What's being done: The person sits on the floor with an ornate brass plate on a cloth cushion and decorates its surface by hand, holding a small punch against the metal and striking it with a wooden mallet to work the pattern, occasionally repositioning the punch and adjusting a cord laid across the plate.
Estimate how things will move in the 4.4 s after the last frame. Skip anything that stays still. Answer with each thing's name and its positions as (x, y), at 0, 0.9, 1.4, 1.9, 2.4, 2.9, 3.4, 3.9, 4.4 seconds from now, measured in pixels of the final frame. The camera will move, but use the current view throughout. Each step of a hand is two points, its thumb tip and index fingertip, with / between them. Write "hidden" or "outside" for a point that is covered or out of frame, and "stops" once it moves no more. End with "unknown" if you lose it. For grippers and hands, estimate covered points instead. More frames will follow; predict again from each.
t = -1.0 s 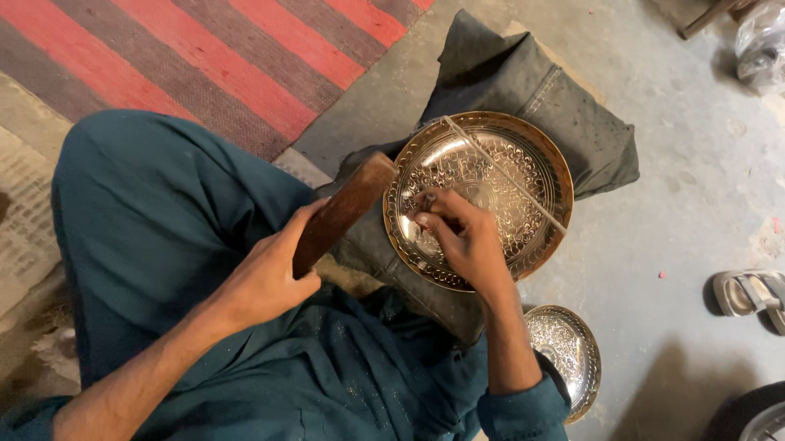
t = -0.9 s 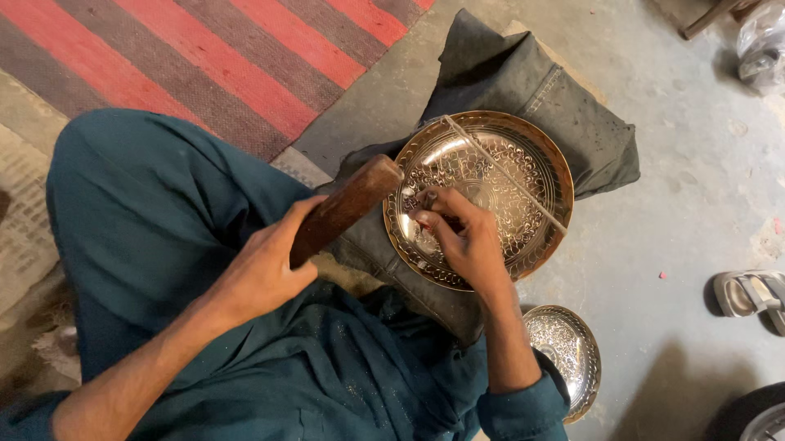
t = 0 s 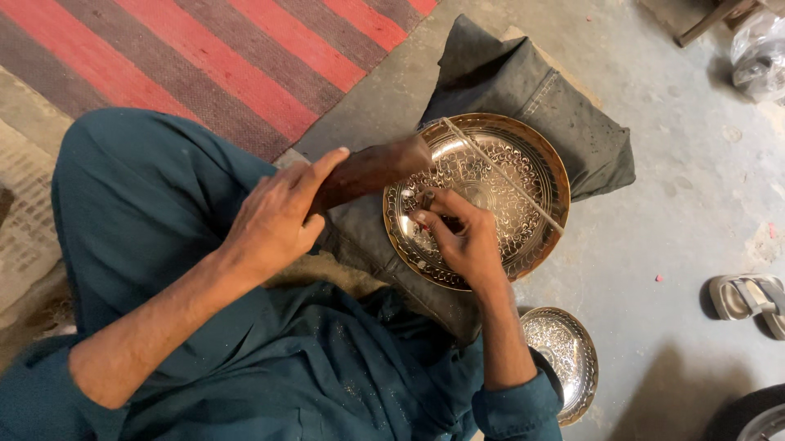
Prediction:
wooden mallet stick: (334, 186) (319, 193) (335, 185) (320, 195) (332, 184) (310, 201) (300, 236) (289, 313) (289, 313)
small metal punch: (424, 202) (425, 207) (425, 203) (424, 207) (428, 201) (414, 210) (558, 203) hidden hidden
left hand: (319, 216)/(345, 155) (316, 198)/(349, 152) (319, 205)/(342, 146) (317, 209)/(350, 152) (320, 218)/(349, 152) (301, 220)/(335, 163) (290, 279)/(298, 222) (357, 232)/(355, 206) (408, 158)/(402, 155)
right hand: (423, 215)/(426, 192) (422, 217)/(424, 199) (426, 215)/(425, 196) (427, 216)/(427, 200) (426, 213)/(431, 191) (413, 217)/(410, 208) (559, 206)/(571, 196) (552, 251)/(559, 249) (509, 233)/(528, 222)

